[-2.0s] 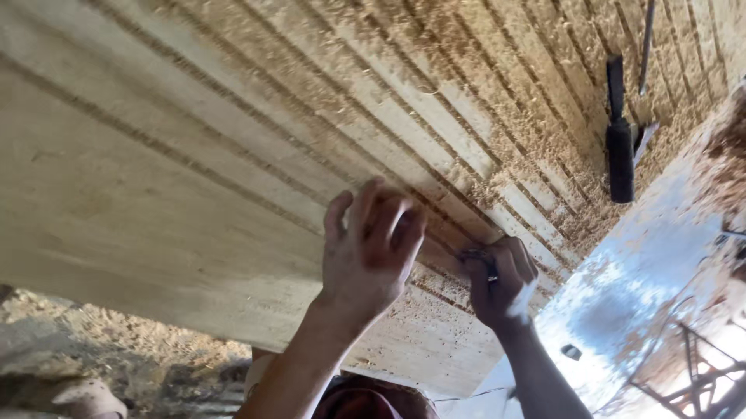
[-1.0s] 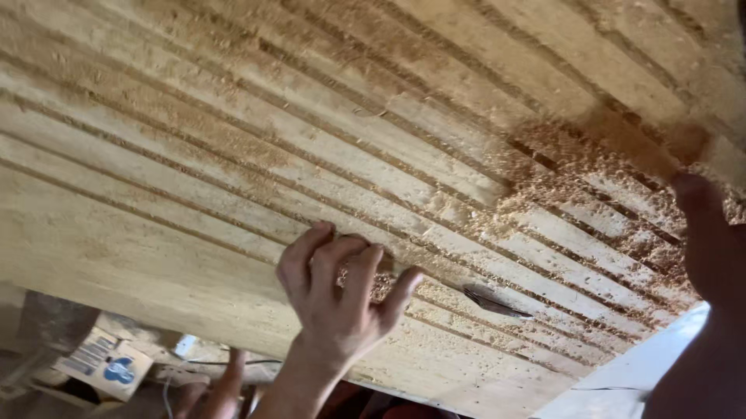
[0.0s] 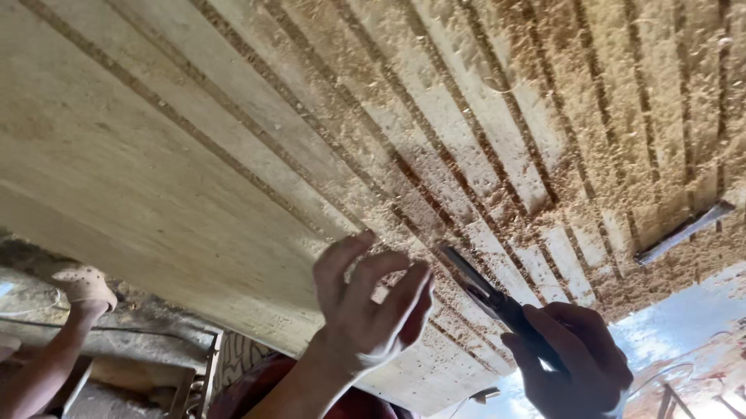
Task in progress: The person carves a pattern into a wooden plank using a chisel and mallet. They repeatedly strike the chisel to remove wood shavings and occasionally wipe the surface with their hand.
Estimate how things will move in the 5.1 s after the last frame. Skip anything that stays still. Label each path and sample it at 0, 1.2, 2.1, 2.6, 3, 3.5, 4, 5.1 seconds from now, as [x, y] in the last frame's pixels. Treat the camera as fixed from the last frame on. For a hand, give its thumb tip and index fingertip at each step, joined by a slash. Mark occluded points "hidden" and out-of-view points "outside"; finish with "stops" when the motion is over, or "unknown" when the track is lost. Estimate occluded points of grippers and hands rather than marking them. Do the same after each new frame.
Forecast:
dark-handled wood chisel: [511, 312] [512, 295] [517, 307] [534, 328] [560, 375] [526, 358] [549, 319] [587, 362]
left hand: [432, 272]/[426, 265] [456, 280]/[444, 248] [451, 282]/[443, 250] [483, 273]/[480, 256] [487, 306]/[460, 304] [481, 313]/[451, 302] [510, 301]/[502, 287] [547, 317]/[522, 311]
right hand: [510, 328]/[533, 308] [530, 327]/[539, 298] [542, 348]/[556, 314] [601, 391]/[586, 358] [641, 413]/[632, 389] [605, 402]/[607, 383] [603, 328]/[604, 320] [678, 365]/[668, 348]

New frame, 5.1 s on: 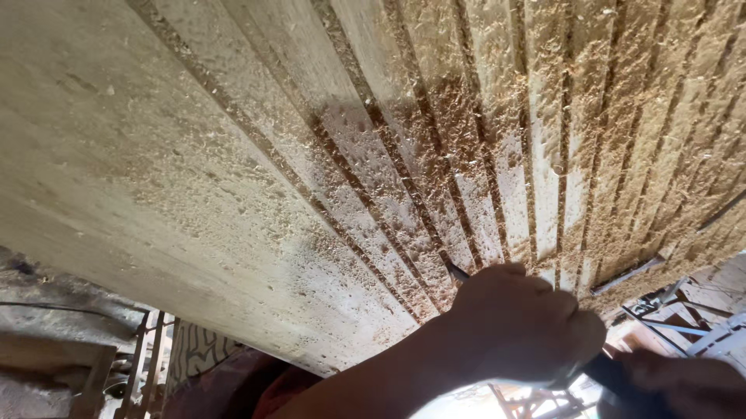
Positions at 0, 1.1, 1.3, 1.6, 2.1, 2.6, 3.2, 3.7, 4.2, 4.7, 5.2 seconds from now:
dark-handled wood chisel: [598, 367] [592, 321] [614, 305] [580, 365] [651, 328] [619, 317] stops
folded dark maroon sandpaper: hidden hidden hidden [474, 333] [474, 333] [461, 308] [432, 240] [396, 155] outside [449, 210] hidden
left hand: [575, 337]/[550, 333] [566, 336]/[548, 326] [587, 316]/[578, 302] [567, 413]/[581, 383] [547, 315]/[549, 313] [452, 309]/[451, 316] [282, 333]/[216, 309] [292, 305]/[231, 318] [298, 345]/[245, 373] [299, 340]/[235, 364] [267, 356]/[189, 402]
right hand: [660, 352]/[647, 336] [692, 358]/[660, 348] [704, 316]/[668, 318] [714, 363]/[689, 361] [665, 313]/[659, 302] [558, 354]/[574, 352] [505, 336]/[509, 350] [470, 279]/[476, 289] [426, 151]/[441, 152] [481, 312]/[492, 302] [418, 278]/[426, 261]

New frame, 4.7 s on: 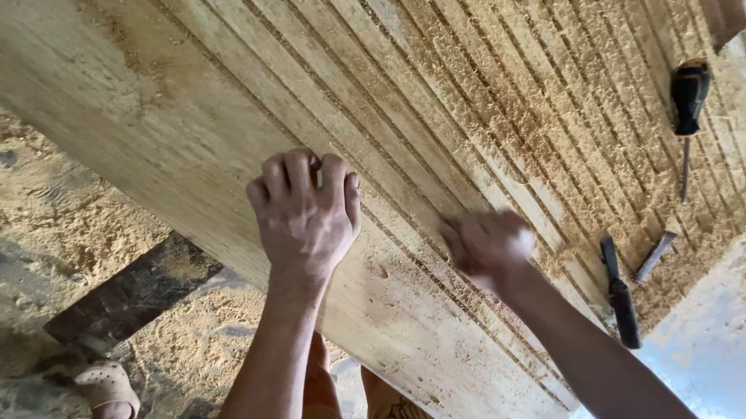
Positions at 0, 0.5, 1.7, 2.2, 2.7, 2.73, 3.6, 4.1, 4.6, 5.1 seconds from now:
folded dark maroon sandpaper: [452, 226] hidden [456, 248] [467, 250] [470, 256] [464, 249] [462, 235] [461, 256] [409, 254] [372, 215]
left hand: [346, 171]/[325, 169] [335, 179]/[312, 174] [347, 195]/[325, 187] [353, 204]/[334, 188] [350, 197]/[331, 184] [350, 196]/[330, 186] [354, 196]/[332, 179] [250, 209]/[245, 168] outside outside
right hand: [462, 236]/[474, 239] [407, 195]/[412, 193] [471, 254]/[478, 258] [449, 234]/[460, 241] [433, 229]/[449, 240] [432, 225]/[448, 240] [441, 212]/[453, 221] [385, 236]/[407, 255] [297, 212]/[326, 242] [272, 183]/[287, 205]

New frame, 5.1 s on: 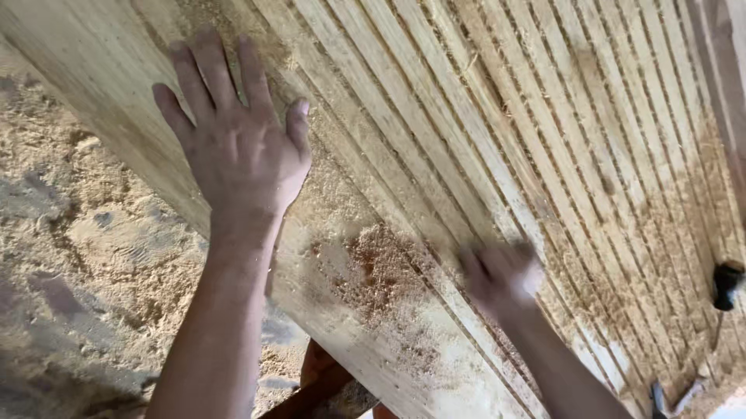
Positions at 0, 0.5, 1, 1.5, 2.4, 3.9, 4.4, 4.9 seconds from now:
folded dark maroon sandpaper: [480, 262] [405, 129] [317, 55] [318, 92] [431, 236] hidden [554, 361] [538, 397]
left hand: [303, 111]/[243, 55] [295, 107]/[231, 57] [266, 119]/[205, 78] [255, 127]/[194, 87] [311, 126]/[257, 60] unknown
right hand: [456, 237]/[468, 259] [391, 135]/[400, 158] [289, 43]/[307, 68] [286, 85]/[306, 111] [406, 200]/[423, 220] [477, 234]/[476, 231] [511, 335]/[507, 322] [518, 364]/[512, 349]

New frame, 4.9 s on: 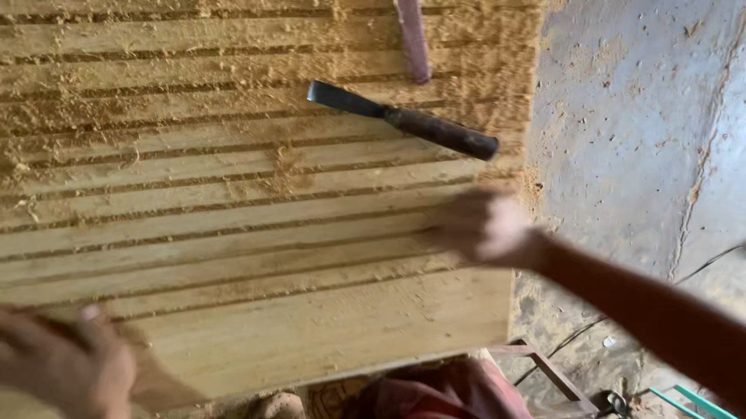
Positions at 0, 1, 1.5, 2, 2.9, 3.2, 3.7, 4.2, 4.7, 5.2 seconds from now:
dark-handled wood chisel: [402, 119] [402, 119] [402, 119] [402, 119] [402, 119] [429, 187] [345, 196] stops
folded dark maroon sandpaper: [490, 232] [627, 225] [615, 174] [656, 164] [643, 118] [610, 88] [585, 165] [488, 305] [457, 326] [436, 318]
right hand: [421, 229]/[411, 216] [607, 225]/[606, 234] [598, 178]/[594, 189] [647, 154]/[646, 167] [614, 111]/[617, 102] [597, 80]/[594, 63] [573, 167]/[560, 156] [481, 302]/[485, 286] [445, 317]/[448, 313] [425, 308]/[431, 303]

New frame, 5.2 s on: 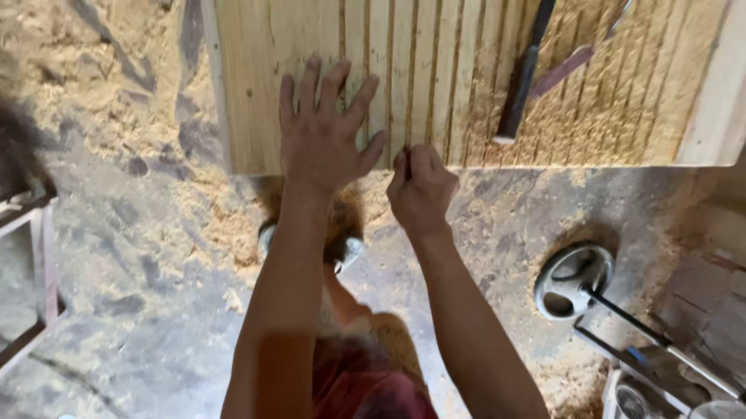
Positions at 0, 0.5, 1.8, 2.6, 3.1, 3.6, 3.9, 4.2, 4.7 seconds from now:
dark-handled wood chisel: [526, 68] [526, 68] [427, 233] [423, 237] [420, 232] [421, 233] [421, 221] [420, 206] [420, 180]
folded dark maroon sandpaper: [407, 163] [566, 154] [567, 134] stops
left hand: [384, 133]/[374, 79] [384, 137]/[370, 80] [404, 174]/[390, 104] [408, 177]/[386, 107] [409, 174]/[387, 108] [416, 173]/[388, 105] [415, 173]/[387, 106] [417, 171]/[386, 104] [406, 151]/[385, 101]
right hand: [407, 151]/[411, 160] [545, 151]/[562, 146] [423, 262]/[438, 233] [425, 264]/[435, 234] [424, 261]/[432, 232] [419, 259]/[430, 229] [420, 250]/[429, 223] [419, 233]/[427, 203] [415, 197]/[423, 167]

